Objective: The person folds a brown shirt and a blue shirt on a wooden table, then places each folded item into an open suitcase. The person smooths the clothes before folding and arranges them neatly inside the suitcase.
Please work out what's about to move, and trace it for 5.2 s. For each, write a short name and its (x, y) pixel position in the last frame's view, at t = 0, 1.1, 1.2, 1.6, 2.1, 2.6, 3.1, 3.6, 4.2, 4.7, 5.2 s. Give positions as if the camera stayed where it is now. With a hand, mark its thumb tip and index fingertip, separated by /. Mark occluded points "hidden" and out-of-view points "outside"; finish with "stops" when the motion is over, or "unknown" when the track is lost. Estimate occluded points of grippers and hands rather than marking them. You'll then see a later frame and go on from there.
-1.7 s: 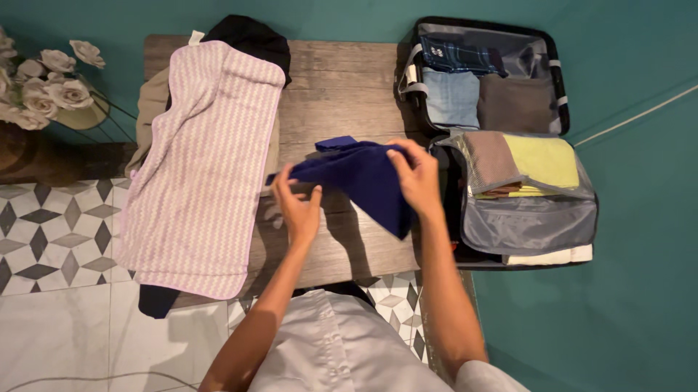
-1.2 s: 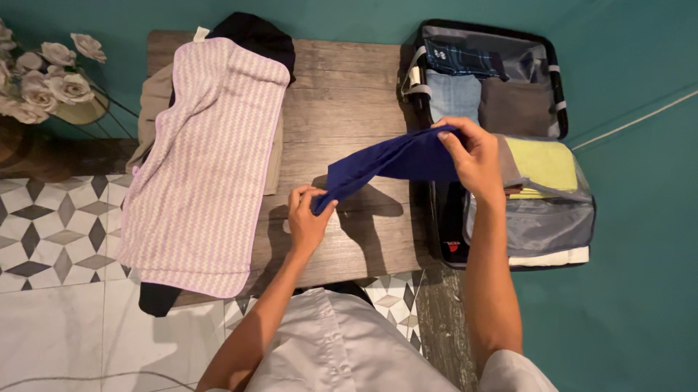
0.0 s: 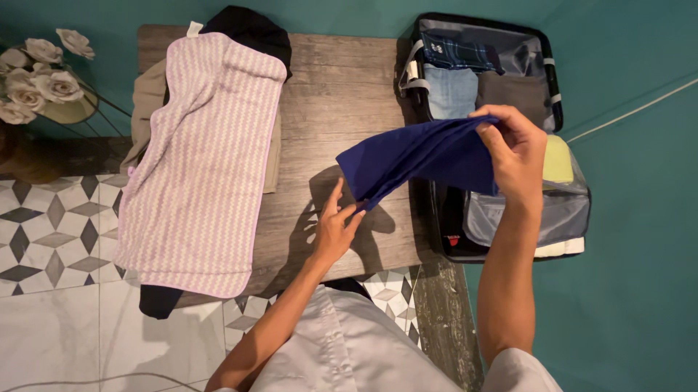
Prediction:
dark blue shirt: (423, 156) (408, 165) (405, 166) (375, 166) (349, 150) (331, 203) (329, 203) (329, 204) (336, 181) (330, 173) (328, 170)
left hand: (362, 214)/(359, 206) (308, 176)/(310, 163) (299, 175)/(302, 161) (271, 168)/(267, 145) (266, 156)/(269, 147) (274, 242)/(276, 235) (276, 231)/(263, 229) (275, 227)/(269, 224) (326, 188)/(318, 174) (333, 180)/(328, 170) (331, 178)/(331, 168)
right hand: (479, 124)/(477, 114) (509, 135)/(508, 123) (508, 136)/(506, 126) (481, 146)/(480, 138) (428, 157)/(425, 149) (393, 238)/(388, 234) (378, 235)/(382, 240) (381, 231)/(383, 232) (352, 183)/(354, 177) (342, 181)/(342, 173) (338, 186)/(343, 171)

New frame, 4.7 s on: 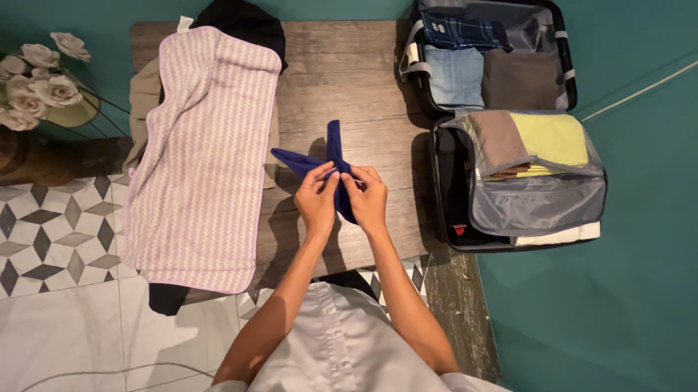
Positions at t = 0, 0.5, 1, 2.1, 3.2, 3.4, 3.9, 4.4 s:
dark blue shirt: (333, 167) (330, 163) (343, 180) (388, 211) (337, 181) (336, 201) stops
left hand: (336, 173)/(330, 163) (333, 172)/(333, 161) (322, 180)/(311, 161) (346, 213)/(340, 205) (304, 210)/(308, 200) (306, 234)/(308, 225) (300, 217)/(291, 216) (306, 223)/(298, 224)
right hand: (345, 174)/(345, 166) (341, 180)/(345, 164) (365, 176)/(365, 166) (454, 205)/(440, 200) (384, 200)/(382, 191) (377, 225)/(375, 217) (372, 218)/(376, 214) (381, 213)/(384, 212)

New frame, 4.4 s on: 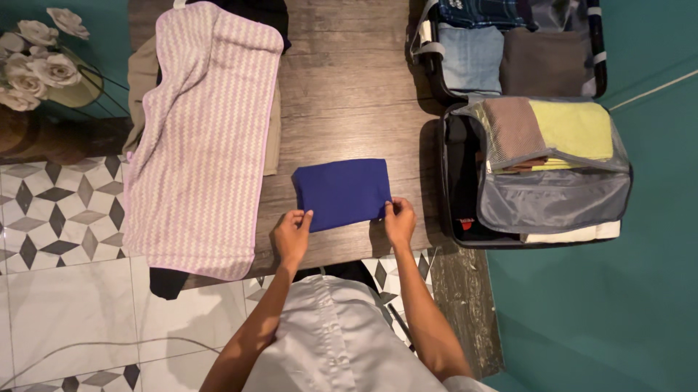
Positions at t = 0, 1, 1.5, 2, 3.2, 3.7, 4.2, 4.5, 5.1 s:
dark blue shirt: (342, 193) (338, 195) (338, 189) (336, 192) (344, 190) (356, 186) (360, 195) stops
left hand: (309, 211)/(301, 212) (298, 172)/(291, 173) (313, 175)/(304, 158) (338, 198)/(334, 170) (311, 178)/(302, 170) (328, 170)/(330, 163) (329, 165)/(342, 174) (340, 182)/(336, 182) (338, 184)/(329, 185)
right hand: (387, 201)/(391, 201) (339, 206)/(353, 177) (339, 198)/(352, 171) (348, 187)/(363, 164) (335, 211)/(353, 176) (334, 224)/(344, 194) (373, 223)/(367, 220) (391, 204)/(376, 207) (383, 200)/(380, 207)

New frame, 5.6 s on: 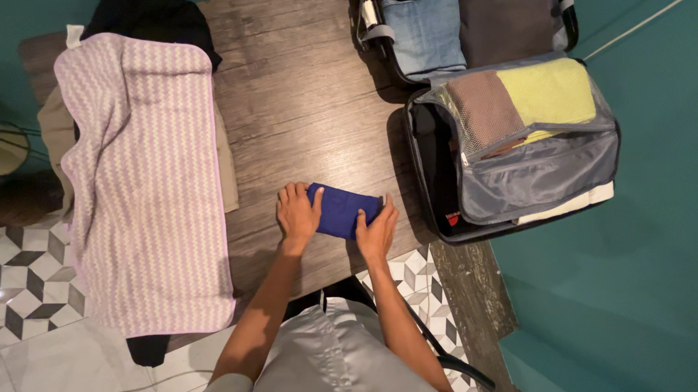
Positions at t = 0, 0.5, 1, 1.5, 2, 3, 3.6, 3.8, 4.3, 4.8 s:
dark blue shirt: (342, 211) (339, 212) (337, 218) (367, 246) (455, 243) (547, 176) (539, 162) (548, 141) (519, 107) (518, 93)
grey mesh suitcase pocket: (522, 103) (522, 103) (522, 103) (522, 103) (522, 103) (555, 79) (578, 74) (586, 73) (580, 69) (580, 70)
left hand: (322, 190)/(308, 187) (322, 190)/(310, 183) (333, 196)/(317, 195) (376, 220)/(369, 209) (490, 208)/(497, 188) (558, 106)/(558, 99) (588, 94)/(589, 85) (600, 88)/(597, 80) (604, 82)/(607, 72) (598, 99)/(604, 87)
right hand: (360, 210)/(384, 195) (343, 216)/(355, 191) (339, 222)/(360, 196) (367, 248)/(367, 231) (457, 230)/(449, 209) (582, 171)/(556, 164) (569, 151)/(543, 150) (580, 129)/(553, 128) (544, 92)/(534, 88) (530, 76)/(529, 67)

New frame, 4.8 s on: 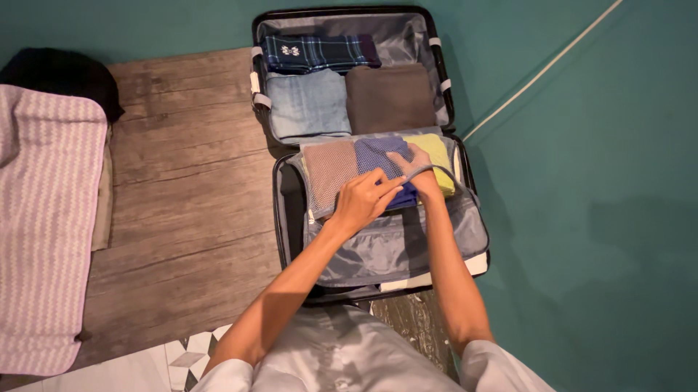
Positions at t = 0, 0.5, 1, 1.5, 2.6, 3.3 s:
left hand: (400, 189)/(402, 179) (396, 169)/(398, 158) (400, 189)/(403, 178) (359, 220)/(364, 186) (351, 218)/(351, 209) (332, 222)/(340, 216)
right hand: (390, 155)/(395, 146) (385, 173)/(396, 161) (356, 170)/(372, 141) (375, 181)/(378, 153) (357, 207)/(357, 173) (384, 183)/(401, 155)

